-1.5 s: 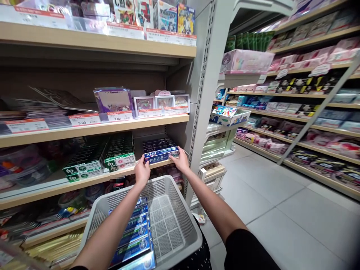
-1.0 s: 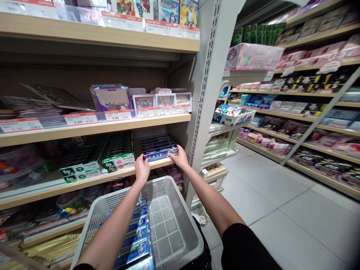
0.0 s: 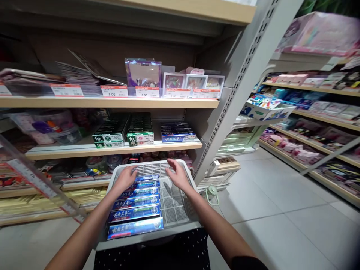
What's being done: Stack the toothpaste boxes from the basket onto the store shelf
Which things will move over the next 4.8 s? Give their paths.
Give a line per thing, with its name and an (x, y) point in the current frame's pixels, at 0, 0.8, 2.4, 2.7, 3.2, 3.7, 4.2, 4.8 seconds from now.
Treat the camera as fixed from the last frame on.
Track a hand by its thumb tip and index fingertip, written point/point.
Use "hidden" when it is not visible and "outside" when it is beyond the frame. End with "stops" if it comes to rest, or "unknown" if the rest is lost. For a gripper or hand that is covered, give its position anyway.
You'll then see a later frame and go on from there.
blue toothpaste box: (143, 184) (148, 181) (149, 180) (166, 160) (181, 141) (179, 138) stops
left hand: (137, 170)/(138, 167) (136, 175)/(132, 176) (139, 181)/(134, 179) (153, 161)/(149, 156) (168, 144)/(165, 137) (166, 140)/(163, 135) (165, 137)/(164, 137) (148, 165)/(151, 157)
right hand: (167, 168)/(167, 160) (162, 177)/(162, 176) (163, 176)/(166, 176) (176, 160)/(183, 155) (190, 143)/(198, 134) (189, 140)/(195, 131) (187, 138)/(194, 128) (177, 158)/(183, 146)

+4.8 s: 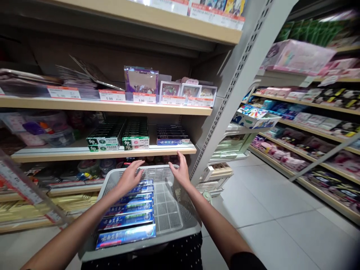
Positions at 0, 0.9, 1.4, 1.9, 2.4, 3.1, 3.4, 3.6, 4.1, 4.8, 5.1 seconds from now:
blue toothpaste box: (135, 197) (134, 198) (137, 191) (139, 188) (139, 188) (175, 146) (175, 143) stops
left hand: (143, 169)/(145, 161) (127, 197)/(130, 188) (127, 191)/(122, 182) (126, 193)/(122, 183) (127, 194)/(126, 189) (161, 148)/(157, 141) (162, 146)/(159, 140) (162, 145)/(159, 139) (161, 142)/(159, 138) (142, 190)/(145, 175) (115, 242)/(126, 207)
right hand: (172, 162)/(178, 151) (143, 199)/(140, 187) (148, 191)/(150, 181) (152, 188)/(154, 179) (152, 187)/(154, 185) (182, 149)/(192, 141) (183, 147)/(191, 139) (183, 146)/(190, 138) (181, 143)/(188, 137) (165, 175)/(167, 159) (146, 239)/(136, 203)

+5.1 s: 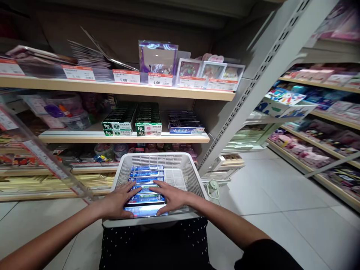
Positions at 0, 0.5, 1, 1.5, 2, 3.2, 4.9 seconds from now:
blue toothpaste box: (146, 190) (146, 189) (156, 167) (153, 167) (155, 165) (188, 130) (187, 130)
blue toothpaste box: (145, 199) (146, 195) (153, 181) stops
left hand: (132, 216)/(140, 188) (137, 195)/(144, 182) (146, 172)/(145, 162) (142, 162)/(139, 164) (143, 164)/(140, 163) (174, 131)/(173, 127) (143, 179)/(137, 181)
right hand: (160, 217)/(150, 186) (159, 198)/(154, 181) (167, 173)/(165, 162) (167, 164)/(167, 162) (165, 166)/(167, 161) (197, 133)/(204, 126) unknown

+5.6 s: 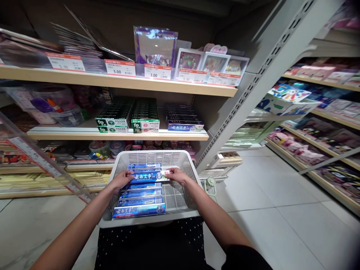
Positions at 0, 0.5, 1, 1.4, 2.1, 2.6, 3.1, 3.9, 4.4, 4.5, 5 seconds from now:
blue toothpaste box: (150, 176) (161, 162) (187, 132) (187, 128) stops
blue toothpaste box: (139, 210) (139, 210) (139, 210) (139, 210) (139, 210) (139, 210) (142, 209) (154, 180) (152, 176) (152, 176) (162, 162)
left hand: (138, 175)/(135, 174) (148, 163)/(146, 158) (174, 133)/(172, 126) (175, 130)/(172, 123) (175, 127)/(172, 123) (153, 170)/(156, 166) (129, 214)/(126, 208) (142, 178)/(141, 174) (141, 176)/(138, 168) (141, 176)/(138, 169) (148, 162)/(145, 159)
right hand: (163, 176)/(166, 174) (177, 159)/(178, 155) (198, 134)/(203, 127) (198, 132)/(205, 123) (197, 128)/(205, 120) (179, 165)/(177, 152) (163, 217)/(156, 202) (169, 172)/(169, 174) unknown

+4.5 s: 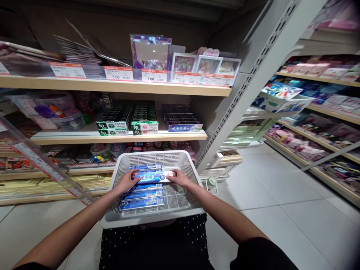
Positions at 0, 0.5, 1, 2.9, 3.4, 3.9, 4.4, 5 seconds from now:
blue toothpaste box: (153, 177) (163, 163) (186, 129) stops
blue toothpaste box: (145, 167) hidden hidden (149, 164) (152, 163) (163, 151) (189, 122) (186, 119)
left hand: (142, 177)/(139, 170) (148, 163)/(145, 159) (173, 131)/(172, 127) (139, 162)/(136, 162) (139, 159)/(138, 164) (149, 150)/(145, 147) (175, 122)/(172, 117) (173, 119)/(169, 117)
right hand: (166, 176)/(169, 172) (175, 164)/(180, 158) (194, 131)/(205, 124) (164, 160)/(168, 164) (165, 158)/(168, 160) unknown

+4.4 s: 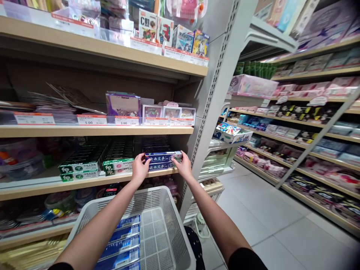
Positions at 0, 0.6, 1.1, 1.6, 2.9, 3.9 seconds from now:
blue toothpaste box: (129, 221) (129, 221) (129, 221) (124, 221) (128, 213) (160, 165)
left hand: (150, 158)/(147, 154) (149, 154)/(145, 152) (140, 177)/(140, 167) unknown
right hand: (173, 158)/(180, 150) (172, 154)/(176, 146) (162, 168)/(168, 156) (136, 220)/(138, 210) (143, 206)/(143, 205) (169, 165)/(177, 155)

